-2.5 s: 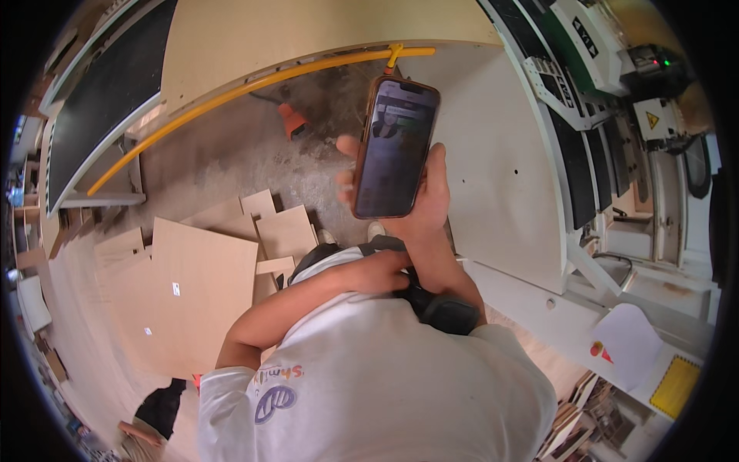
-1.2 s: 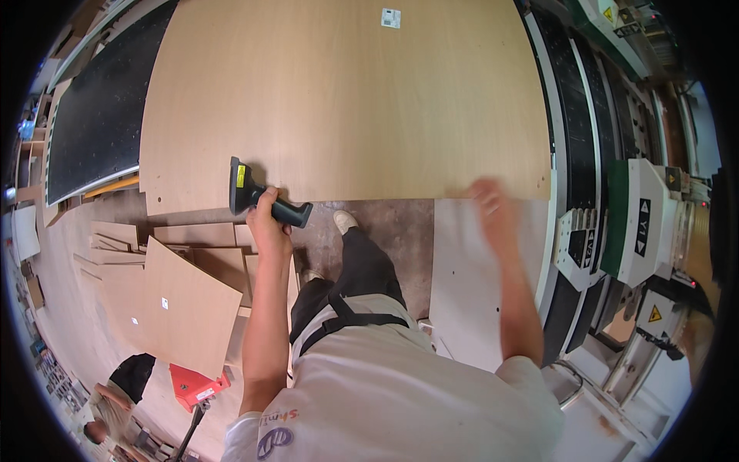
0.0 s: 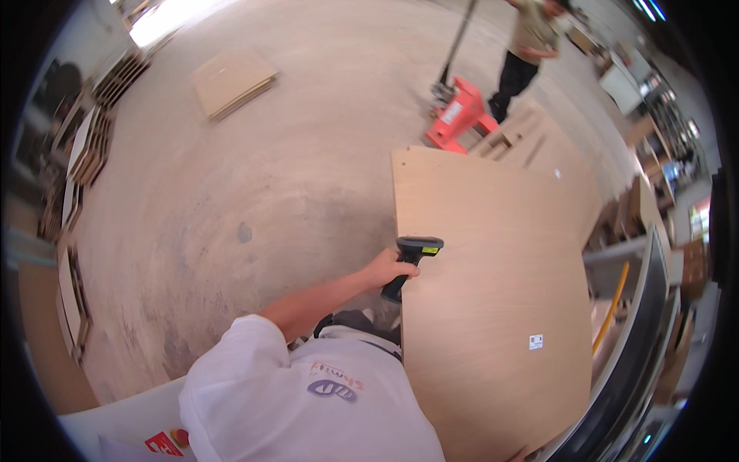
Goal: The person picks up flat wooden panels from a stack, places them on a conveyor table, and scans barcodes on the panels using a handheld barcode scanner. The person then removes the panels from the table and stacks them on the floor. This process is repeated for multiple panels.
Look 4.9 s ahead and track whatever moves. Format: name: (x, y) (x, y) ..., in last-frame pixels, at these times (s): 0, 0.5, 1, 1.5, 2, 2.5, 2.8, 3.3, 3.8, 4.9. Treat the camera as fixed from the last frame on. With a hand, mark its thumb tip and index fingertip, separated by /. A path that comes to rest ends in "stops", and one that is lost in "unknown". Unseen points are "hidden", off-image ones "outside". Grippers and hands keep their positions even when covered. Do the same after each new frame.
black barcode scanner: (411, 259) (284, 174) (229, 141) (215, 126) (192, 115) (279, 138) (354, 169) (472, 215) (474, 206) (578, 311)
large wooden panel: (497, 300) (378, 170) (296, 105) (262, 97) (242, 75) stops
square wooden panel: (560, 167) (560, 167) (560, 167) (560, 167) (560, 167) (560, 167) (560, 167) (558, 222) (573, 264) (600, 447)
left hand: (417, 271)/(412, 273) (291, 173)/(291, 180) (232, 140)/(234, 142) (218, 125)/(219, 128) (195, 113)/(196, 119) (282, 140)/(277, 145) (352, 172)/(345, 172) (475, 220)/(468, 222) (476, 211)/(471, 212) (579, 315)/(572, 315)
right hand: (533, 428)/(524, 435) (522, 251)/(522, 268) (386, 97)/(395, 106) (298, 69)/(307, 80) (244, 80)/(243, 84) (307, 178)/(308, 184) (388, 277)/(386, 274) (298, 328)/(295, 329) (523, 322)/(514, 331) outside

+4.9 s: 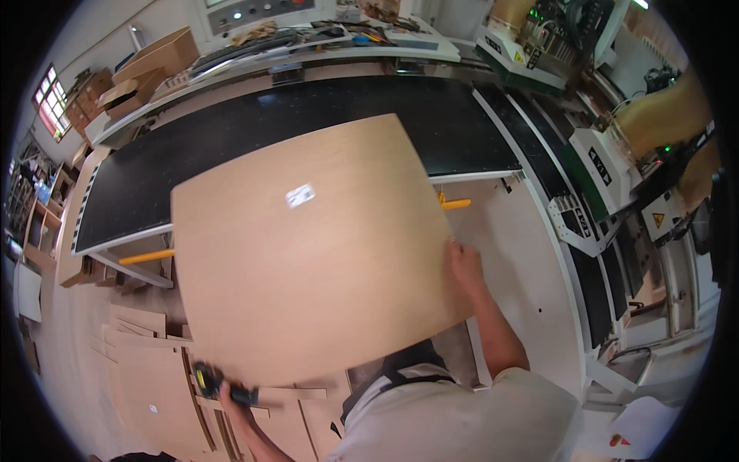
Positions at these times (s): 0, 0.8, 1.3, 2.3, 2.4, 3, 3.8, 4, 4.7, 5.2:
black barcode scanner: (221, 386) (311, 224) (295, 227) (351, 191) (356, 192) (372, 187) (334, 306) (309, 386) (325, 448) (331, 386)
square wooden panel: (314, 248) (404, 112) (400, 107) (456, 110) (459, 111) (459, 115) (524, 118) stops
square wooden panel: (156, 398) (156, 398) (156, 398) (156, 398) (156, 398) (156, 398) (156, 398) (156, 398) (156, 398) (186, 403)
left hand: (222, 382)/(228, 383) (320, 219)/(318, 230) (306, 223)/(306, 237) (357, 183)/(360, 198) (362, 184)/(365, 199) (381, 184)/(383, 196) (348, 307)/(351, 315) (321, 383)/(325, 388) (326, 442)/(332, 442) (329, 378)/(335, 378)
right hand: (451, 242)/(453, 253) (475, 177)/(483, 167) (478, 176)/(483, 167) (470, 173)/(473, 166) (473, 173)/(476, 166) (487, 175)/(488, 168) (413, 191)/(417, 178) (333, 238)/(329, 221) (225, 362)/(231, 357) (184, 361)/(195, 363)

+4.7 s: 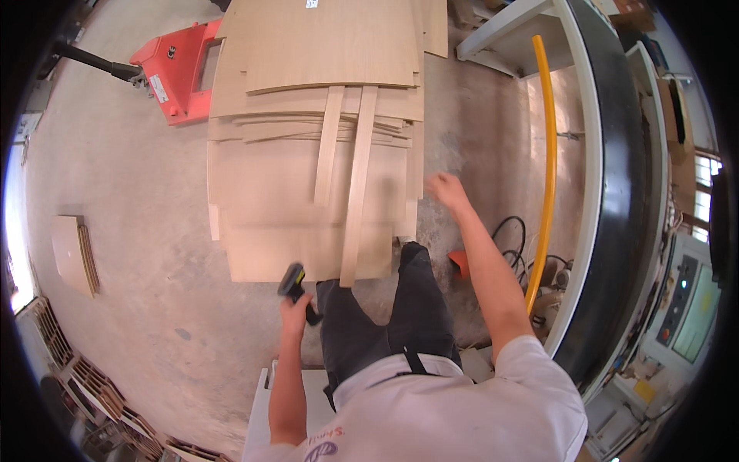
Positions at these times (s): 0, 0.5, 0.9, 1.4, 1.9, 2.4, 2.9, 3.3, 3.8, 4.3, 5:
black barcode scanner: (297, 290) (386, 307) (390, 215) (358, 214) (329, 272) (265, 351) (329, 241) (531, 219) (601, 306) (596, 299) (602, 306)
square wooden panel: (329, 35) (342, 48) (355, 54) (367, 104) (360, 140) (389, 248) (548, 331) (556, 360) (574, 343) (565, 327) (572, 334)
left hand: (309, 295)/(308, 301) (400, 311)/(397, 314) (402, 217)/(396, 217) (367, 212)/(370, 216) (340, 271)/(333, 268) (271, 350)/(274, 351) (336, 249)/(332, 246) (535, 225)/(520, 223) (594, 313)/(593, 307) (592, 306)/(591, 298) (597, 315)/(596, 305)
right hand: (429, 176)/(428, 178) (403, 78)/(396, 91) (400, 110)/(394, 121) (435, 169)/(433, 169) (467, 91)/(475, 97) (495, 232)/(492, 244) (516, 394)/(504, 389) (483, 413)/(471, 409) (504, 389)/(493, 385) (494, 380)/(483, 377) (501, 382)/(492, 377)

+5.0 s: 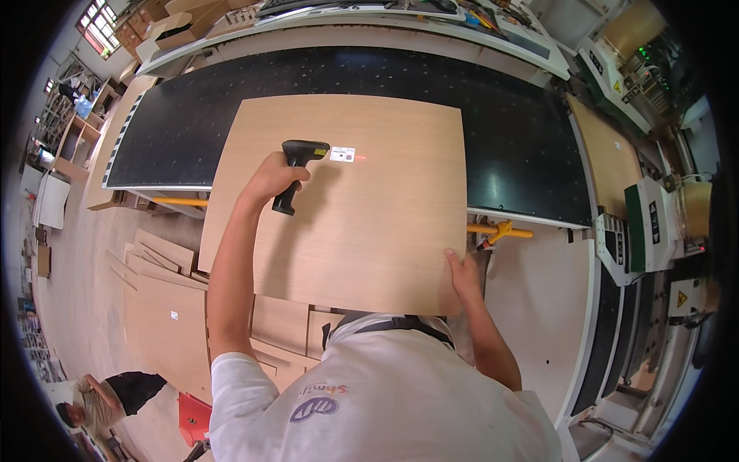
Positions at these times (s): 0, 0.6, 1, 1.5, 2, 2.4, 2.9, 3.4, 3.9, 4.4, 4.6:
black barcode scanner: (297, 166) (295, 166) (290, 175) (331, 288) (297, 271) (322, 309) (346, 276) (305, 220) (299, 202) (290, 204) (281, 208)
square wooden panel: (344, 199) (345, 197) (336, 196) (284, 173) (275, 160) (283, 190) (284, 183) (253, 155) (244, 153) (253, 135) (257, 130)
yellow air blow gun: (501, 231) (501, 231) (501, 231) (501, 231) (509, 234) (574, 260) (493, 227) (447, 293) (421, 317) (519, 247) (564, 263)
left hand: (307, 174)/(301, 173) (306, 171)/(301, 171) (301, 185)/(297, 186) (338, 289)/(342, 292) (301, 266)/(307, 272) (328, 303)/(329, 303) (355, 270)/(353, 276) (315, 212)/(314, 212) (307, 194)/(311, 200) (293, 200)/(294, 204) (286, 199)/(289, 203)
right hand: (449, 250)/(452, 252) (449, 249)/(451, 250) (440, 250)/(442, 252) (421, 244)/(424, 246) (499, 234)/(497, 235) (562, 265)/(552, 262) (479, 236)/(464, 239) (471, 276)/(450, 289) (470, 280)/(462, 296) (513, 257)/(491, 268) (545, 274)/(523, 276)

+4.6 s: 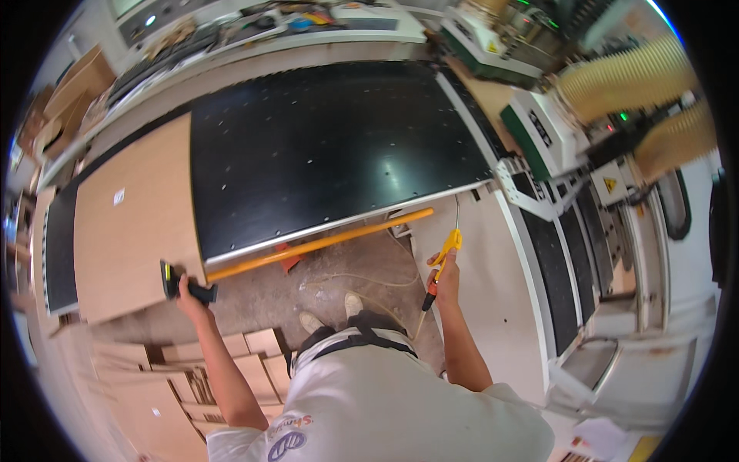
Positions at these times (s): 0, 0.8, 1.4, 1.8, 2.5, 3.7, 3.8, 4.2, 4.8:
black barcode scanner: (182, 284) (150, 342) (175, 324) (178, 303) (178, 300) (180, 300) stops
square wooden panel: (136, 219) (115, 238) (133, 233) (128, 238) stops
yellow air blow gun: (449, 246) (528, 278) (484, 212) (365, 252) (317, 328) (323, 302) (340, 278) (396, 246) (414, 243)
left hand: (183, 275)/(188, 276) (148, 334)/(145, 331) (170, 315)/(175, 315) (172, 295)/(182, 298) (175, 291)/(185, 297) (179, 293)/(188, 299) stops
right hand: (455, 250)/(433, 260) (521, 281)/(503, 280) (477, 224)/(457, 229) (399, 245)/(384, 268) (359, 308)/(363, 327) (355, 292)/(357, 306) (366, 275)/(366, 290) (413, 242)/(401, 255) (426, 238)/(413, 252)

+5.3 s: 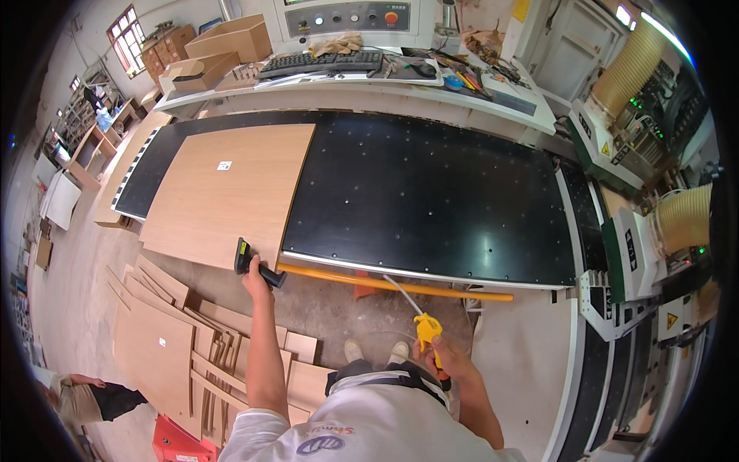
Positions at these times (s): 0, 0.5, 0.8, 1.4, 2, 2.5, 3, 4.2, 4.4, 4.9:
yellow air blow gun: (427, 330) (433, 351) (477, 319) (414, 335) (387, 353) (456, 315) (505, 314) (411, 328) (441, 312) (532, 326)
right hand: (436, 337)/(421, 352) (441, 352)/(433, 369) (480, 323)/(467, 334) (422, 341)/(414, 359) (395, 356)/(393, 372) (456, 320)/(446, 333) (503, 316)/(488, 327) (411, 339)/(408, 353) (438, 318)/(431, 331) (528, 325)/(519, 328)

